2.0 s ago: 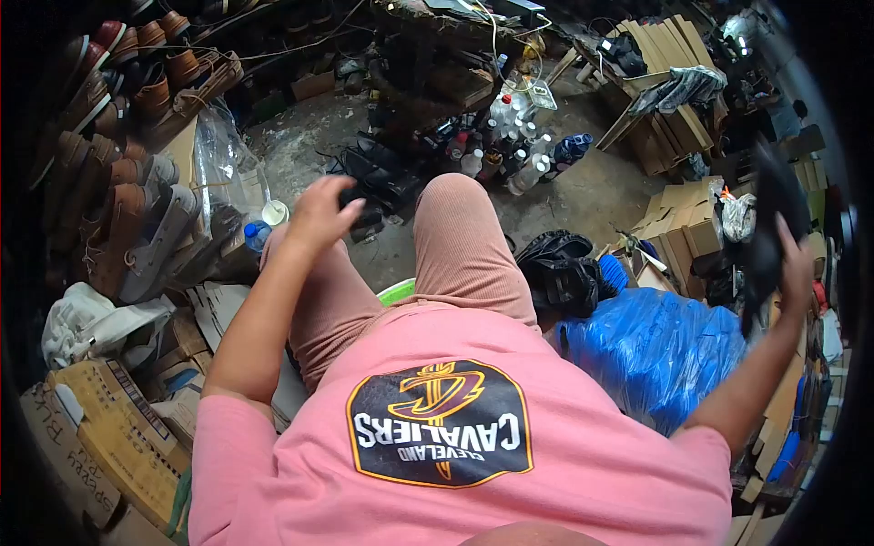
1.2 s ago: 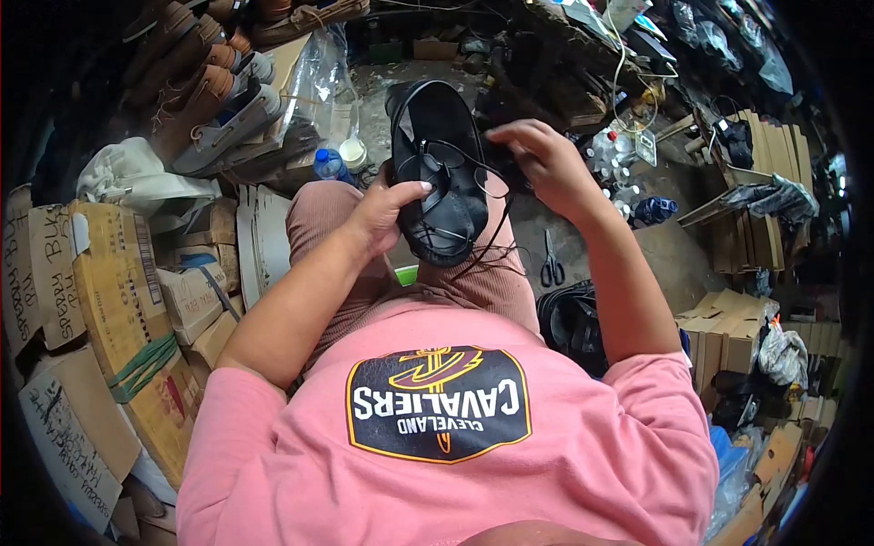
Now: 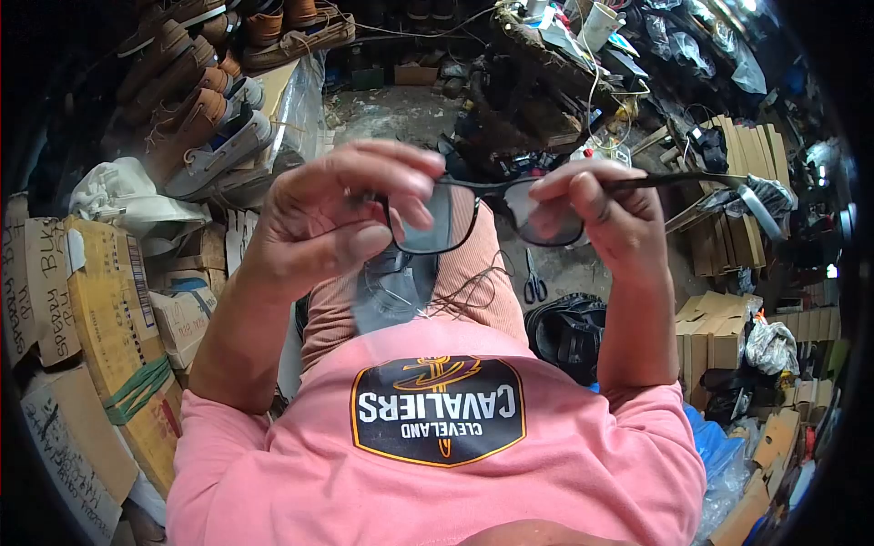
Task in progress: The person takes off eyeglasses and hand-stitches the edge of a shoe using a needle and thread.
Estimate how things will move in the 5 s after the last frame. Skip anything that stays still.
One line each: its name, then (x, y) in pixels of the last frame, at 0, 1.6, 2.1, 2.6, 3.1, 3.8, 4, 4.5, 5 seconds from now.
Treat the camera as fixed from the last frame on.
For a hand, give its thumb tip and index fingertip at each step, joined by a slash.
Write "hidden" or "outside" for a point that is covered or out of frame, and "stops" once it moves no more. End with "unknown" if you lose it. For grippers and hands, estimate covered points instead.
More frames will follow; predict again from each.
black leather shoe: (399, 273) (399, 273) (431, 157) (408, 189) (419, 218) (412, 221) (410, 222) (414, 224) (413, 216)
needle with black thread: (443, 178) (443, 178) (443, 178) (422, 222) (434, 243) (418, 242) (419, 242) (423, 239) (427, 238)
left hand: (382, 236)/(411, 171) (382, 200)/(366, 204) (394, 132)/(402, 128) (387, 173)/(367, 154) (394, 239)/(402, 221) (319, 213)/(312, 202) (400, 250)/(406, 229) (420, 217)/(420, 211) (405, 237)/(411, 233)
right hand: (586, 183)/(540, 189) (704, 258)/(684, 257) (460, 207)/(463, 206) (441, 220)/(452, 230) (448, 242)/(459, 241) (435, 239)/(444, 234) (455, 248)/(452, 238) stops

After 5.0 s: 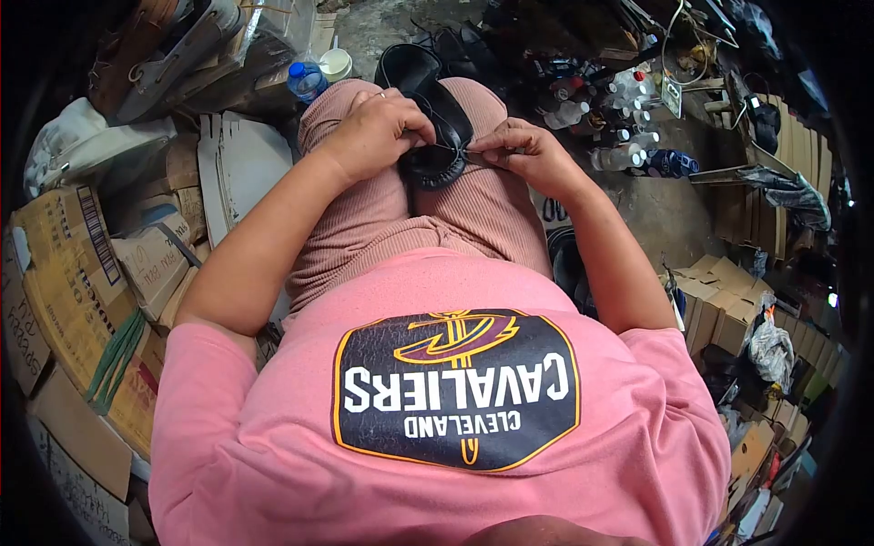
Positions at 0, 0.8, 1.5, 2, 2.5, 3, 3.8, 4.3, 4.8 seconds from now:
needle with black thread: (448, 147) (462, 151) (456, 154) (474, 162) (477, 162) (474, 162) (470, 165) (476, 181) (487, 174)
left hand: (416, 142)/(425, 137) (432, 155)/(436, 142) (420, 152)/(424, 144) (457, 153)/(446, 150) (451, 148)/(439, 148) (433, 160)/(438, 163) (307, 162)/(317, 154) (240, 103)/(250, 101) (286, 107)/(307, 87)
right hand: (490, 161)/(471, 148) (477, 165)/(470, 147) (492, 157)/(495, 154) (523, 174)/(523, 165) (503, 158)/(498, 155) (518, 171)/(507, 168) (626, 123)/(621, 133) (592, 207)/(583, 200) (569, 193)/(568, 162)

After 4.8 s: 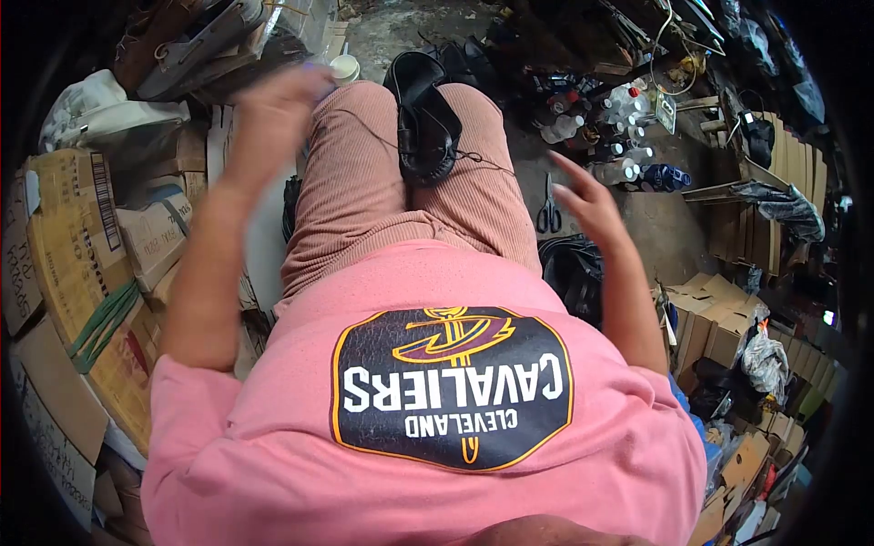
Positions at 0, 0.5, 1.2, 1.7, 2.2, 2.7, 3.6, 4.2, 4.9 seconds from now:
black leather shoe: (425, 119) (425, 119) (424, 120) (421, 117) (423, 118) (422, 121) (423, 124) (423, 124) (370, 100)
needle with black thread: (475, 157) (479, 158) (464, 148) (461, 151) (454, 160) (451, 155) (545, 193) (485, 156) hidden
left hand: (299, 89)/(320, 74) (317, 137)/(307, 147) (444, 149)/(446, 141) (445, 149)/(449, 146) (428, 159)/(449, 151) (432, 152)/(445, 137) (342, 61)/(333, 104) (401, 85)/(374, 78) (321, 81)/(306, 75)
right hand: (558, 192)/(558, 163) (511, 166)/(506, 166) (480, 150)/(472, 143) (471, 156)/(463, 147) (477, 172)/(459, 162) (470, 158)/(458, 154) (571, 202)/(573, 208) (518, 118)/(510, 89) (411, 161)/(417, 153)

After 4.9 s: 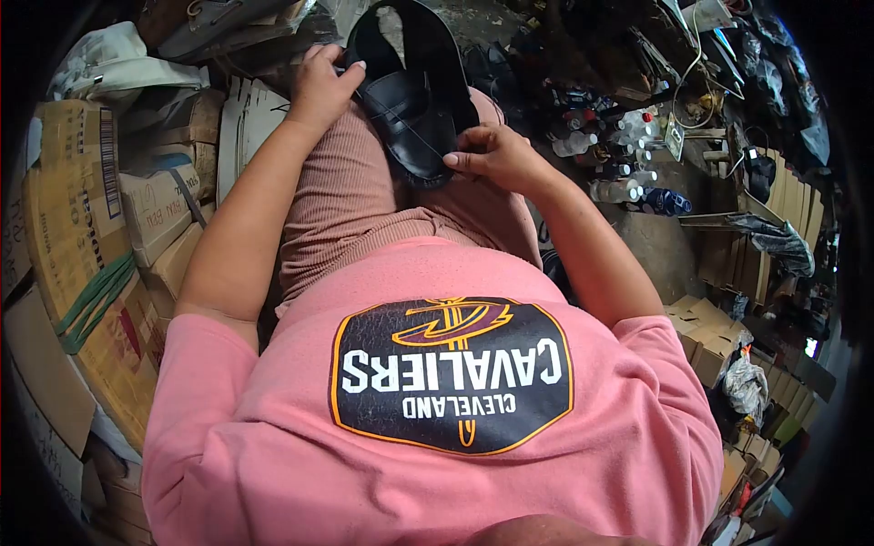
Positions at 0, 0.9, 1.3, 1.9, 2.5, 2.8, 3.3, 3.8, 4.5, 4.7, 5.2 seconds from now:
black leather shoe: (412, 93) (473, 107) (473, 106) (478, 107) (499, 113) (496, 115) (460, 116) stops
needle with black thread: hidden hidden hidden (462, 198) hidden hidden hidden hidden (509, 172) (508, 173) (502, 169)
left hand: (363, 65)/(346, 57) (437, 141)/(445, 119) (336, 248)/(361, 221) (430, 206)/(431, 200) (484, 98)/(468, 130) (446, 150)/(463, 140) (435, 160)/(431, 158) (488, 150)/(493, 141) stops
right hand: (446, 160)/(450, 152) (493, 154)/(507, 161) (490, 157)/(499, 166) (498, 156)/(506, 161) (524, 161)/(531, 174) (524, 162)/(529, 174) (492, 163)/(504, 163) (497, 164)/(508, 166) (536, 180)/(520, 162) (534, 179)/(517, 161) (519, 183)/(509, 165)

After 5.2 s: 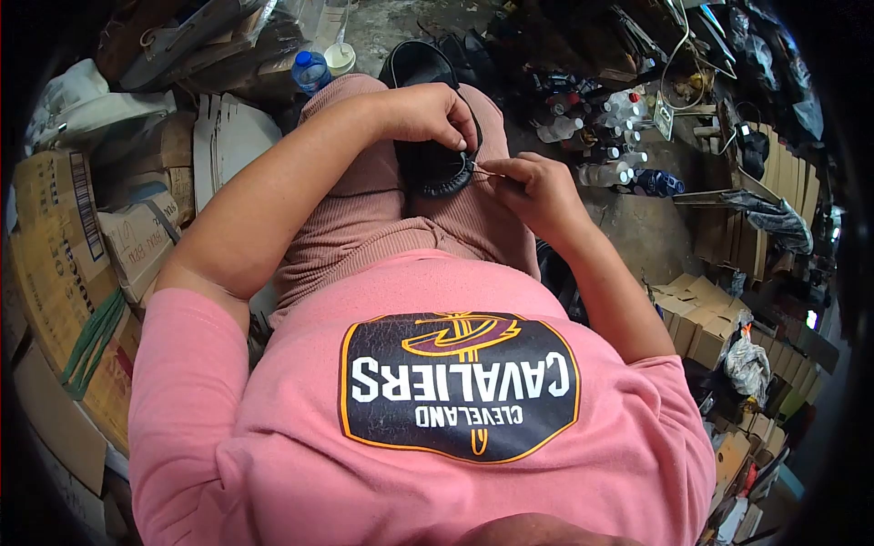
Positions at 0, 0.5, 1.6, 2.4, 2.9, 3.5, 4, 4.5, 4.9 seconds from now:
needle with black thread: (481, 169) (472, 168) (467, 162) (315, 134) (342, 135) (371, 137) (452, 160) stops
left hand: (460, 150)/(470, 148) (456, 160)/(470, 154) (449, 164)/(466, 157) (325, 112)/(327, 109) unknown

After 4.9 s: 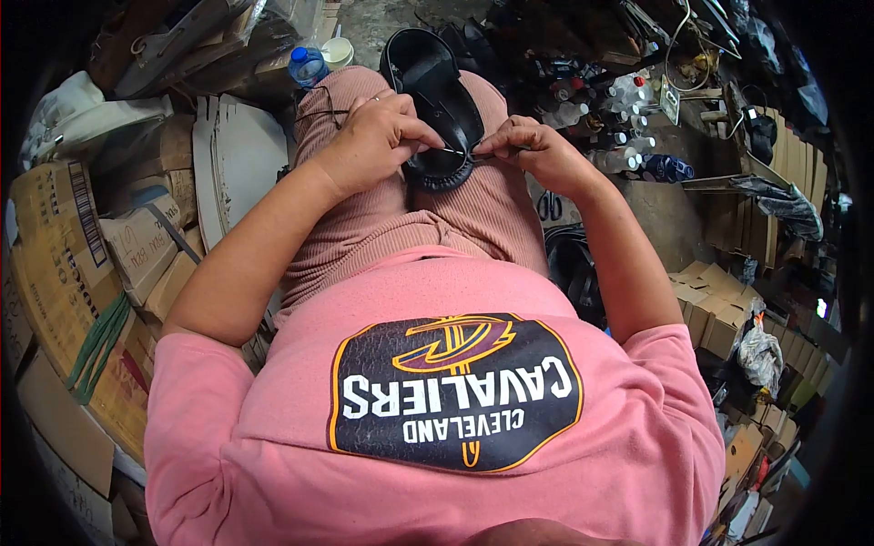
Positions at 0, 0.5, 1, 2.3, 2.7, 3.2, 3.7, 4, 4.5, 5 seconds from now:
left hand: (419, 146)/(439, 142) (417, 143)/(437, 138) (418, 144)/(440, 140) (420, 159)/(433, 154) (423, 142)/(442, 139) (413, 143)/(427, 137) (413, 169)/(423, 166) (423, 157)/(431, 149) (450, 163)/(448, 143) (440, 152)/(439, 147)
right hand: (508, 161)/(479, 152) (522, 177)/(480, 159) (501, 153)/(476, 149) (507, 178)/(473, 158) (499, 168)/(474, 149) (506, 172)/(481, 161) (487, 180)/(476, 163) (483, 173)/(474, 155) (471, 159)/(471, 152) (478, 159)/(482, 159)

